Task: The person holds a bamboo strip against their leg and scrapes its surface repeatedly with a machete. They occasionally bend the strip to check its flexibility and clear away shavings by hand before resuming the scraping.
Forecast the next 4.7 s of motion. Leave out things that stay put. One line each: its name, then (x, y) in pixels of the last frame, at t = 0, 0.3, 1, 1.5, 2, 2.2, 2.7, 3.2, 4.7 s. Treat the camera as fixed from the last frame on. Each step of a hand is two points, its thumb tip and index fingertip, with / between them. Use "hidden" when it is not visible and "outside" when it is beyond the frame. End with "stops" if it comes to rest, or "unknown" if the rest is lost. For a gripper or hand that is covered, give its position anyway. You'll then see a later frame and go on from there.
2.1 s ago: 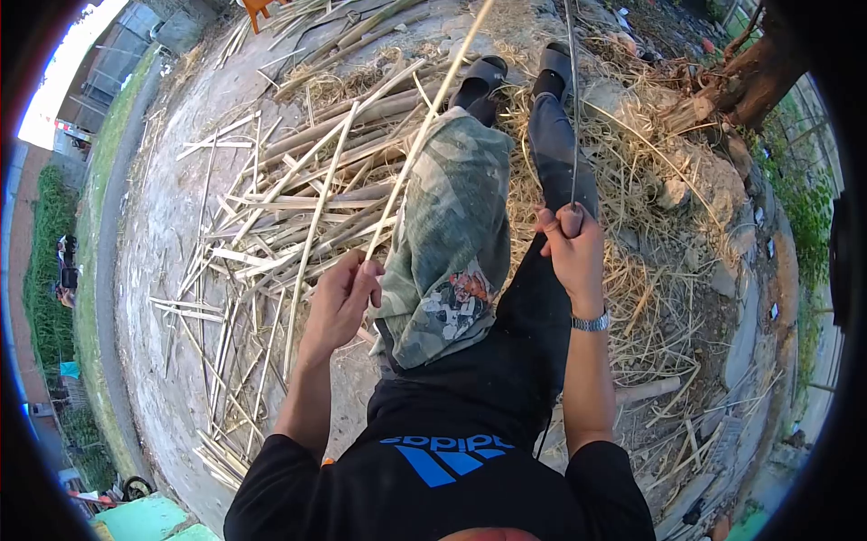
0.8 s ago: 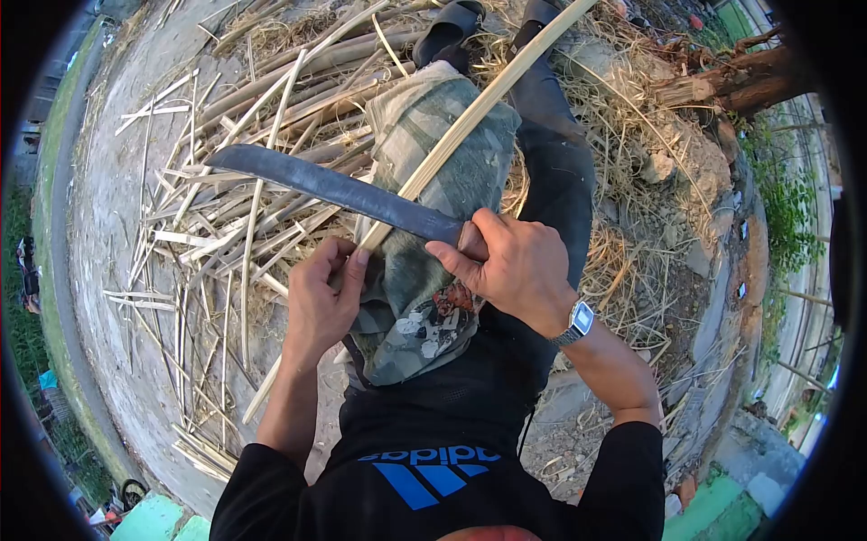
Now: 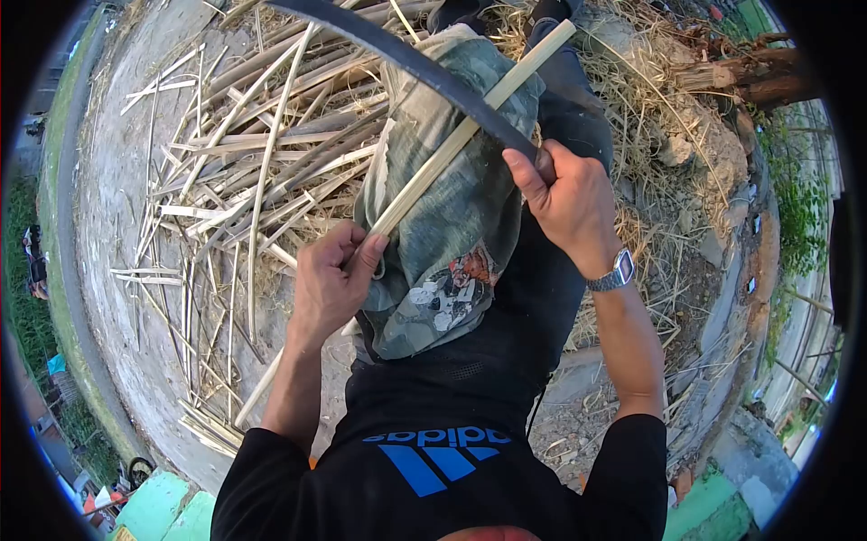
machete with wooden handle: (433, 74) (461, 57) (440, 61) (392, 105) (341, 131) (369, 133) (406, 74) (524, 18) (568, 56)
long pale bamboo strip: (404, 203) (416, 213) (418, 204) (415, 192) (385, 207) (393, 231) (405, 223) (393, 223) (397, 232)
left hand: (383, 231)/(362, 251) (403, 240)/(385, 260) (401, 234)/(388, 262) (399, 233)/(386, 258) (363, 260)/(350, 281) (372, 276)/(358, 294) (389, 269)/(375, 286) (366, 284)/(356, 303) (369, 278)/(350, 300)
right hand: (494, 163)/(541, 182) (501, 136)/(546, 157) (506, 138)/(555, 156) (483, 157)/(531, 165) (446, 192)/(508, 196) (461, 185)/(515, 185) (480, 146)/(532, 154) (559, 80)/(589, 127) (591, 130)/(578, 159)

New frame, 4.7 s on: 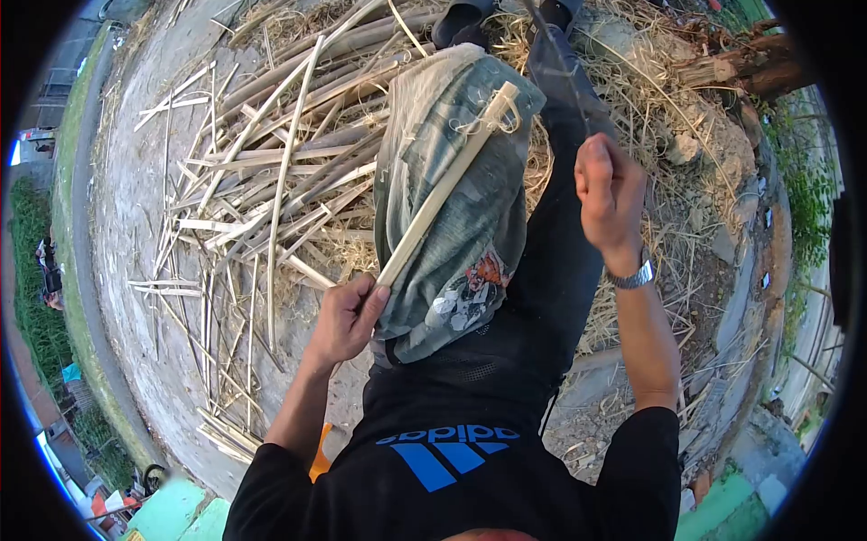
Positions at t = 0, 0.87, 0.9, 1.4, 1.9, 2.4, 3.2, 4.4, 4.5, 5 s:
machete with wooden handle: (562, 65) (401, 103) (395, 125) (400, 152) (633, 20) (558, 87) (413, 104) (734, 259) (731, 277) (710, 251)
long pale bamboo strip: (410, 241) (409, 252) (409, 253) (412, 246) (421, 253) (419, 254) (412, 231) (462, 287) (467, 302) (465, 324)
left hand: (385, 284)/(368, 306) (397, 289)/(390, 305) (398, 288)/(391, 303) (398, 286)/(396, 303) (398, 303)/(392, 321) (394, 302)/(387, 319) (392, 261)/(390, 291) (468, 293)/(451, 288) (479, 306)/(463, 297) (462, 327)/(450, 317)
right hand: (588, 136)/(579, 164) (474, 172)/(526, 175) (471, 178)/(525, 180) (482, 175)/(532, 176) (626, 43)/(648, 91) (529, 168)/(575, 185) (486, 168)/(530, 174) (661, 237)/(666, 246) (686, 252)/(689, 253) (645, 250)/(661, 261)

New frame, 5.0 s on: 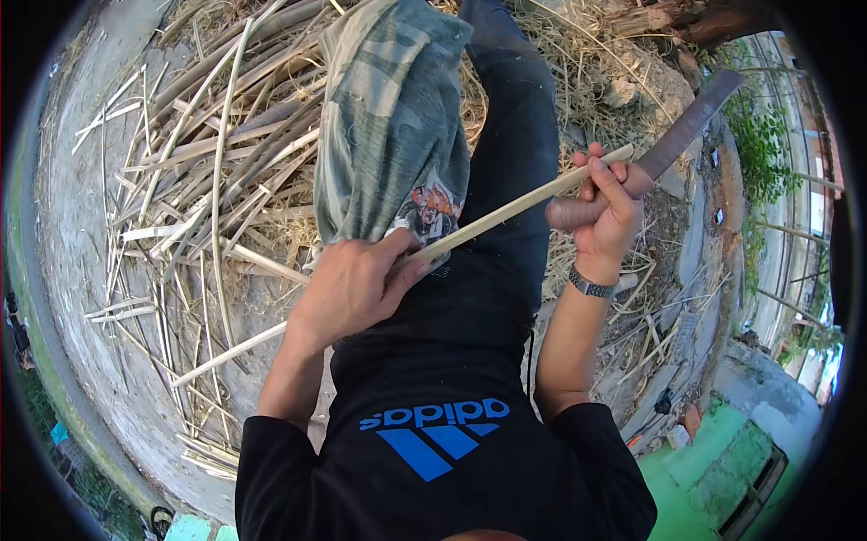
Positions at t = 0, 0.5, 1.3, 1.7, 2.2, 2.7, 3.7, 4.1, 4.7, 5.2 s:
machete with wooden handle: (664, 151) (670, 74) (564, 27) (597, 25) (524, 36) (502, 47) (394, 31) outside (404, 14) outside
long pale bamboo strip: (423, 257) (362, 132) (405, 117) (415, 109) (411, 109) (368, 128) (392, 99) (404, 87) (403, 84) (409, 75)
left hand: (420, 262)/(405, 254) (266, 194)/(261, 203) (329, 151)/(323, 157) (331, 150)/(324, 162) (335, 151)/(329, 172) (263, 252)/(252, 238) (282, 154)/(261, 196) (311, 128)/(287, 170) (336, 108)/(310, 152) (315, 126)/(298, 167)
right hand: (598, 158)/(616, 169) (624, 110)/(614, 123) (574, 56)/(552, 93) (596, 49)/(566, 78) (535, 64)/(512, 109) (522, 91)/(507, 127) (451, 104)/(456, 135) (512, 65)/(498, 97) (452, 89)/(454, 120) (547, 49)/(530, 86)

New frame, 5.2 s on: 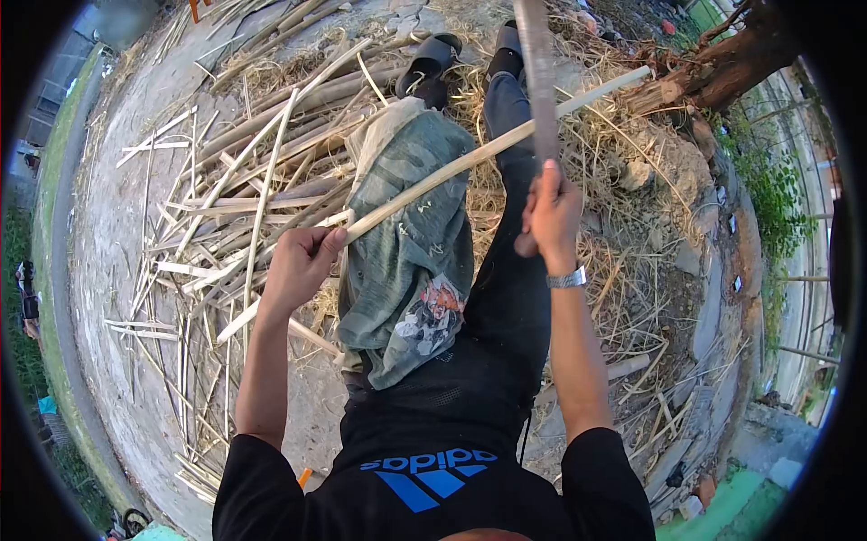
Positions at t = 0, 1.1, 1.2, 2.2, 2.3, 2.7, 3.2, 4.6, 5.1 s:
machete with wooden handle: (542, 101) (421, 117) (437, 107) (474, 111) (367, 206) (596, 100) (366, 200) (421, 137) (388, 160)
long pale bamboo strip: (427, 184) (409, 210) (411, 209) (397, 203) (401, 204) (379, 182) (397, 198) (401, 216) (400, 222)
left hand: (344, 225)/(329, 257) (332, 289)/(331, 322) (336, 290)/(335, 323) (247, 347)/(243, 371) (250, 342)/(244, 365) (231, 344)/(228, 363) (334, 266)/(333, 263) (289, 322)/(286, 318) (258, 342)/(254, 341)
right hand: (549, 157)/(535, 192) (459, 196)/(500, 203) (465, 186)/(504, 200) (500, 168)/(514, 184) (433, 246)/(470, 240) (592, 101)/(591, 136) (431, 262)/(468, 264) (475, 198)/(506, 212) (465, 214)/(498, 219)

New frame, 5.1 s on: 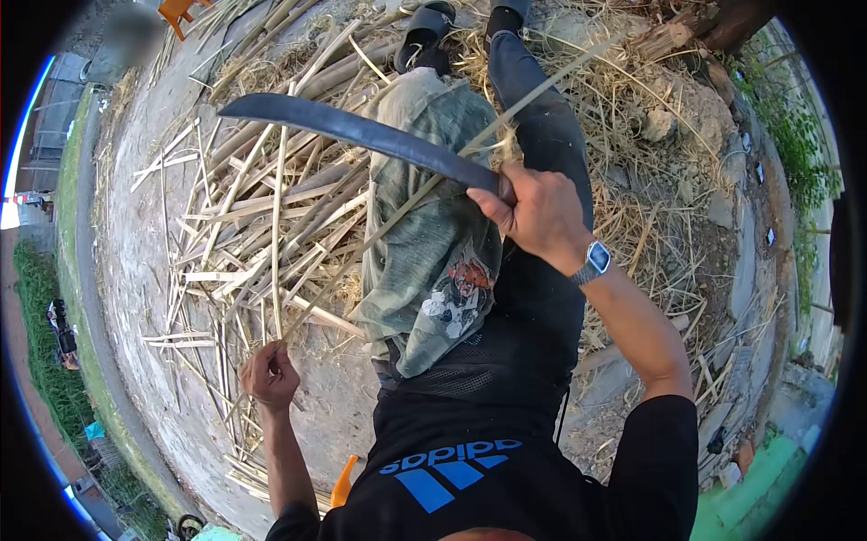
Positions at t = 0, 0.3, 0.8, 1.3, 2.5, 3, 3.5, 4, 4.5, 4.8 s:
machete with wooden handle: (383, 139) (406, 116) (566, 115) (384, 140) (445, 52) (405, 115) (669, 39) (605, 13) (686, 17) (669, 26)
long pale bamboo strip: (413, 200) (415, 201) (419, 196) (405, 164) (400, 174) (399, 186) (362, 157) (397, 214) (414, 208) (428, 215)
left hand: (282, 342)/(278, 342) (273, 354)/(272, 357) (308, 319)/(297, 312) (330, 266)/(325, 276) (309, 293)/(303, 300) (296, 299)/(291, 307) (257, 326)/(256, 332) (266, 321)/(262, 327) (266, 322)/(263, 330) (278, 329)/(272, 338)
right hand: (474, 185)/(514, 185) (492, 178)/(522, 182) (566, 149)/(564, 180) (460, 196)/(503, 198) (501, 109)/(538, 136) (497, 147)/(533, 163) (677, 89)/(665, 124) (554, 81)/(576, 114) (614, 50)/(623, 81) (605, 84)/(619, 111)

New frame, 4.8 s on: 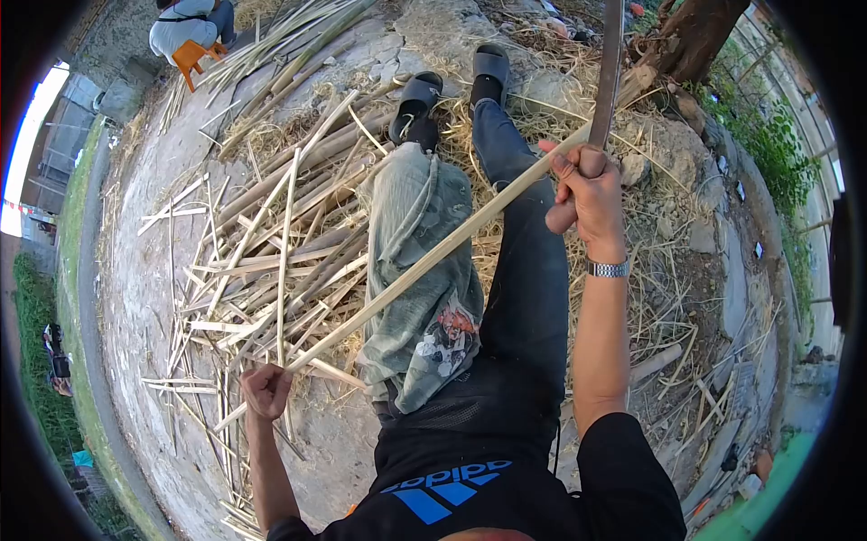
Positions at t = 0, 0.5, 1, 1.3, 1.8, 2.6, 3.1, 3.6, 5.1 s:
machete with wooden handle: (607, 84) (653, 88) (627, 124) (608, 144) (623, 151) (353, 268) (380, 173) (354, 260) (364, 243)
long pale bamboo strip: (417, 269) (322, 210) (102, 262) (429, 238) (444, 250) (411, 223) (412, 218) (396, 226) (398, 226)
left hand: (287, 369)/(281, 378) (246, 352)/(249, 360) (81, 290)/(98, 252) (396, 241)/(417, 223) (349, 323)/(341, 331) (384, 273)/(392, 294) (384, 273)/(395, 294) (366, 290)/(376, 313) (351, 306)/(348, 314)
right hand: (556, 147)/(570, 168) (588, 153)/(607, 163) (561, 188)/(583, 190) (517, 184)/(545, 190) (573, 156)/(585, 163) (421, 294)/(461, 283) (440, 226)/(483, 228) (428, 270)/(470, 258) (427, 284)/(468, 280)

